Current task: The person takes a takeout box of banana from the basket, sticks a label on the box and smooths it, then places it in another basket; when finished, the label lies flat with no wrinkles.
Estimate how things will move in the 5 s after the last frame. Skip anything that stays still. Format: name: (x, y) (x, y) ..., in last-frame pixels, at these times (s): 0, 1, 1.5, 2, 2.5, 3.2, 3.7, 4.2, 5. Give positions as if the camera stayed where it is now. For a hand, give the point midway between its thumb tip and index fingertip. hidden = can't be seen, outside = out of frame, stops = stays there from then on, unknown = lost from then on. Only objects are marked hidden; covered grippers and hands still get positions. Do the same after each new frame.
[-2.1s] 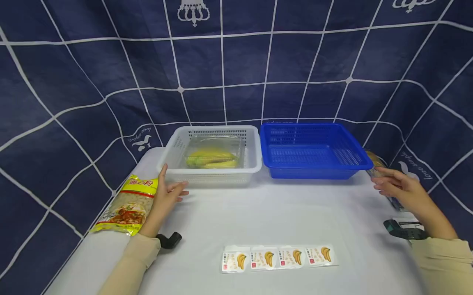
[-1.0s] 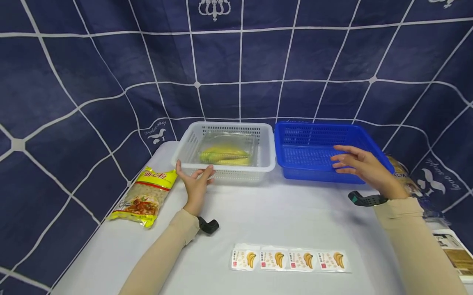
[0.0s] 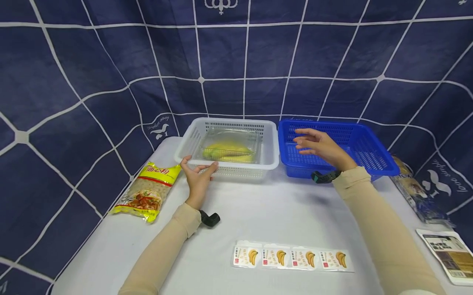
clear plastic takeout box of bananas: (231, 146) (231, 146) (231, 146) (231, 146) (231, 146) (229, 146) (229, 145) (234, 138) (241, 134)
right hand: (296, 136) (265, 129) (255, 132) (248, 136) (248, 140) (246, 137) (247, 135) (254, 130) (269, 126)

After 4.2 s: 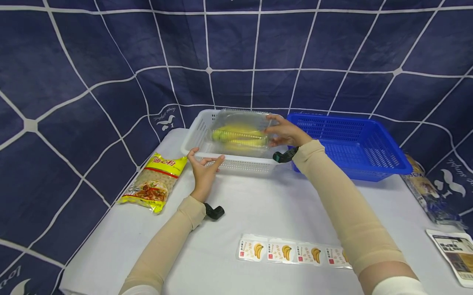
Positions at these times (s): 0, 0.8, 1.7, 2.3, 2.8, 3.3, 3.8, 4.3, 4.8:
clear plastic takeout box of bananas: (242, 132) (250, 128) (279, 148) (296, 169) (308, 188) (314, 201) (311, 199) stops
right hand: (262, 124) (279, 120) (312, 143) (329, 166) (345, 185) (348, 198) (341, 195) (340, 190) (356, 184)

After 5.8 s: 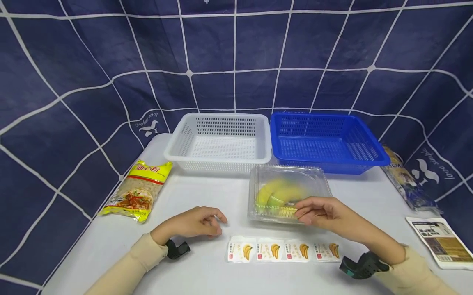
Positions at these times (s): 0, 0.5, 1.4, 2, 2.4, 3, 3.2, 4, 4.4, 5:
white banana sticker label: (242, 251) (242, 251) (242, 251) (249, 246) (250, 244) (253, 243) (259, 241) (267, 241) (272, 242) (284, 225)
left hand: (220, 232) (220, 261) (222, 261) (241, 251) (243, 252) (227, 258) (222, 257) (219, 251) (226, 228) (241, 183)
right hand: (300, 217) (270, 252) (252, 251) (248, 253) (250, 252) (259, 250) (267, 248) (280, 243) (281, 239) (285, 223)

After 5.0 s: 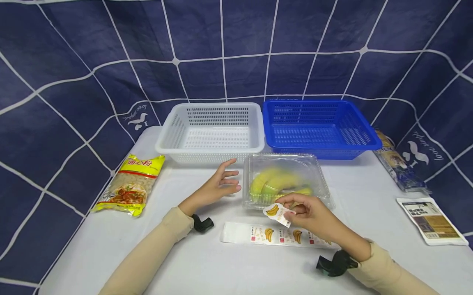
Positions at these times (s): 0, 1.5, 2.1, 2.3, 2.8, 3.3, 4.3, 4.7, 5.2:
white banana sticker label: (278, 214) (290, 170) (287, 172) stops
left hand: (235, 174) (252, 171) stops
right hand: (279, 213) (293, 163) (289, 164) (289, 165) (288, 168) (286, 173) (286, 169) (305, 157) (352, 145)

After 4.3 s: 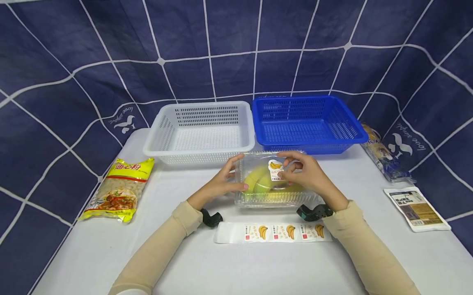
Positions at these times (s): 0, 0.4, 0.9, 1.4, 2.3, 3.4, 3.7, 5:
clear plastic takeout box of bananas: (277, 180) (277, 180) (277, 180) (277, 180) (278, 180) (279, 184) (280, 184) (295, 133)
white banana sticker label: (276, 170) (277, 171) (277, 171) (277, 171) (277, 171) (278, 175) (279, 173) (294, 119)
left hand: (243, 170) (243, 171) (244, 170) (246, 170) (246, 173) (243, 177) (243, 177) (249, 119)
right hand: (277, 166) (295, 154) (340, 140) (365, 137) stops

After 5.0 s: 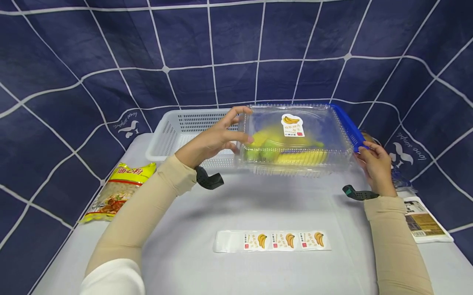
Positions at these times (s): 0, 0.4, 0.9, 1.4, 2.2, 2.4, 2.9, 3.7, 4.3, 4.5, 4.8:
clear plastic takeout box of bananas: (294, 139) (300, 129) (300, 116) (298, 112) (302, 121) (301, 123) (302, 127) stops
white banana sticker label: (293, 125) (298, 114) (298, 103) (298, 100) (303, 110) (302, 113) (305, 120) stops
left hand: (249, 125) (258, 112) (262, 102) (266, 99) (279, 105) (280, 107) (284, 112) (282, 113) (279, 112) (278, 113) (279, 117)

